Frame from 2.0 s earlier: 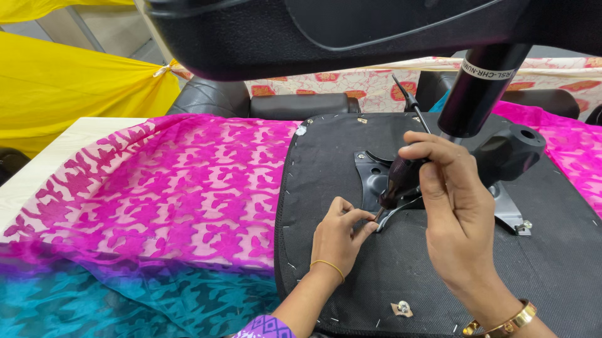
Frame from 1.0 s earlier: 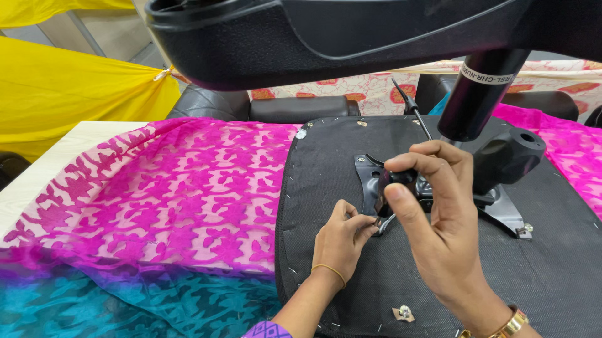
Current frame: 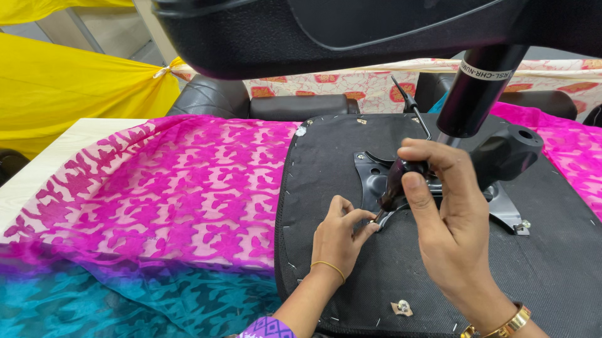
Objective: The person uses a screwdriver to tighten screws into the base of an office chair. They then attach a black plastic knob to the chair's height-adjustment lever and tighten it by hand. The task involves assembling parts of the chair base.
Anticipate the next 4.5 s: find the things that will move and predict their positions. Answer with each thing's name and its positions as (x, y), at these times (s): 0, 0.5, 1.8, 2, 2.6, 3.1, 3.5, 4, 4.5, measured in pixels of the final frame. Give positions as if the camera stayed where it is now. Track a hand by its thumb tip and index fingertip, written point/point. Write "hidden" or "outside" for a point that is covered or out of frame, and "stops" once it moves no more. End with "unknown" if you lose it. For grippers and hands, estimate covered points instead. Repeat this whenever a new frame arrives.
right hand: (408, 177)/(405, 155) (389, 190)/(393, 174) (388, 192)/(403, 182) (409, 188)/(414, 165) (403, 184)/(413, 167) (396, 191)/(411, 171) (424, 180)/(414, 156) (410, 185)/(407, 166) (388, 196)/(413, 175)

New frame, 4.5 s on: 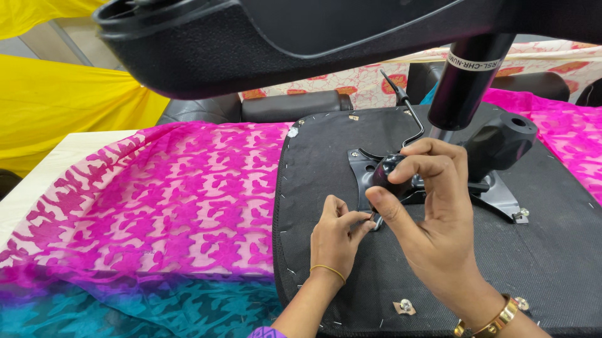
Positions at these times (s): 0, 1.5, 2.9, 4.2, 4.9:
black-handled screwdriver: (383, 183) (412, 189) (439, 227) stops
left hand: (375, 225)/(368, 217) (374, 225)/(366, 220) (370, 211)/(356, 217) (378, 212)/(359, 216) (378, 204)/(360, 213)
right hand: (373, 194)/(396, 171) (436, 175)/(445, 156) (465, 213)/(458, 209) (468, 212)/(460, 212) (470, 213)/(460, 212)

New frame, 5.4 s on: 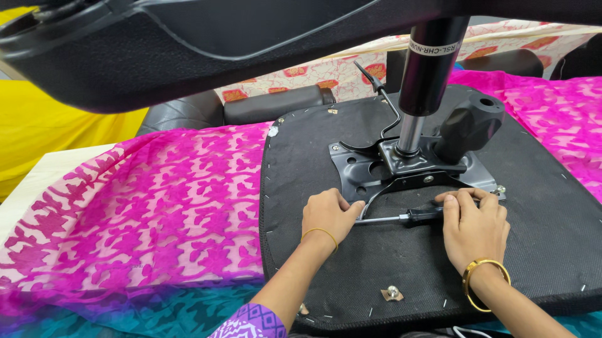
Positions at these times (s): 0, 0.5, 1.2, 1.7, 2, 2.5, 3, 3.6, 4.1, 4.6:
black-handled screwdriver: (420, 216) (420, 216) (420, 216) (420, 216) (420, 216) (422, 218) (415, 222) (419, 240) stops
silver screw: (494, 282) (494, 282) (494, 282) (494, 282) (494, 282) (494, 282) (494, 282) (494, 282) (502, 287) (508, 292)
left hand: (361, 204)/(345, 211) (356, 208)/(350, 212) (363, 211)/(349, 212) (355, 209)/(351, 212) (354, 209)/(346, 212) (355, 221)/(354, 211) (356, 220)/(353, 206) (340, 208)/(345, 202) (358, 288)/(348, 259) outside/(434, 315)
right hand: (448, 200)/(441, 200) (449, 201)/(441, 203) (451, 201)/(444, 206) (444, 203)/(448, 203) (444, 202)/(449, 202) (434, 204)/(449, 195) (441, 248)/(436, 209) (482, 281)/(502, 217) (491, 288)/(495, 279) (494, 294)/(484, 271)

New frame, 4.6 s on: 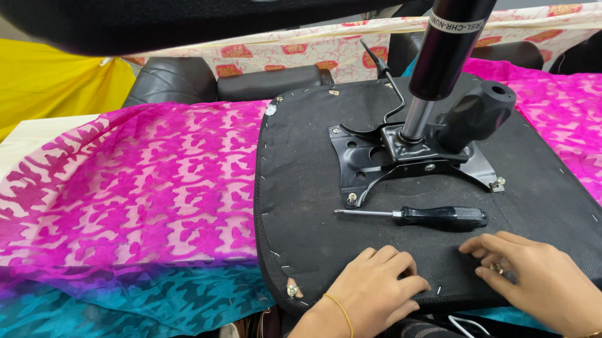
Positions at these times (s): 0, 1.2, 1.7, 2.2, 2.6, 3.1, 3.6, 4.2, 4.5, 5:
silver screw: hidden (383, 261) (368, 266) (348, 247) (331, 229) (307, 204) (307, 204) (307, 204) hidden hidden
silver screw: (497, 269) hidden (487, 270) (360, 253) (340, 241) (316, 226) stops
left hand: (414, 312)/(422, 290) (404, 267)/(388, 261) (365, 248)/(373, 245) (348, 220)/(365, 224) (308, 229)/(315, 218) (301, 251)/(294, 218) (298, 276)/(295, 268) (321, 223)/(312, 207) (347, 203)/(346, 184) (351, 193)/(341, 195)
right hand: (479, 274)/(471, 253) (485, 272)/(492, 256) (484, 265)/(476, 257) (371, 256)/(364, 232) (387, 253)/(384, 219) (388, 244)/(386, 220) stops

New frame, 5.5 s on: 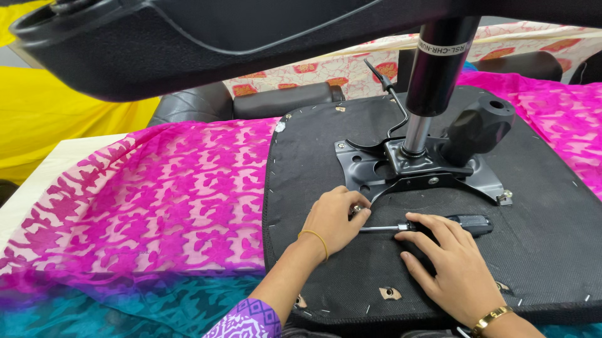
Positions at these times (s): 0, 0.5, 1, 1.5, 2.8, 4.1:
left hand: (366, 208)/(363, 205) (362, 207)/(349, 207) (353, 216)/(357, 212) (359, 213)/(349, 208) (354, 214)/(353, 213) (343, 238)/(323, 204)

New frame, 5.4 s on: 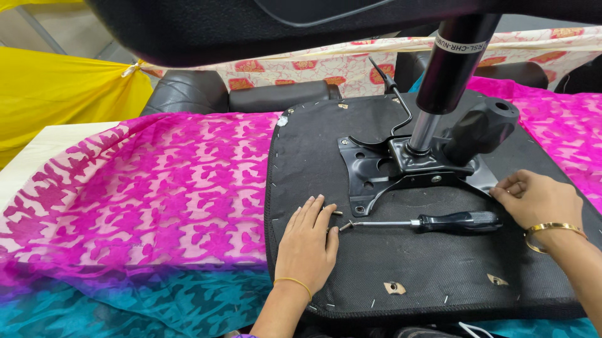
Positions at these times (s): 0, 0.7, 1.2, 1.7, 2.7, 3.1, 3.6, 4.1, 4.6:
black-handled screwdriver: (429, 223) (429, 223) (429, 223) (429, 223) (429, 223) (429, 223) (437, 219) (430, 153) (359, 101)
silver screw: (498, 194) (497, 193) (497, 192) (497, 193) (466, 184) (349, 220) hidden hidden hidden
right hand: (494, 193)/(505, 192) (498, 193)/(505, 188) (498, 188)/(510, 187) (496, 189)/(493, 180) (473, 179)/(479, 173) (351, 228)/(355, 212) (457, 232)/(456, 208) (429, 164)/(450, 125) (354, 93)/(370, 44)

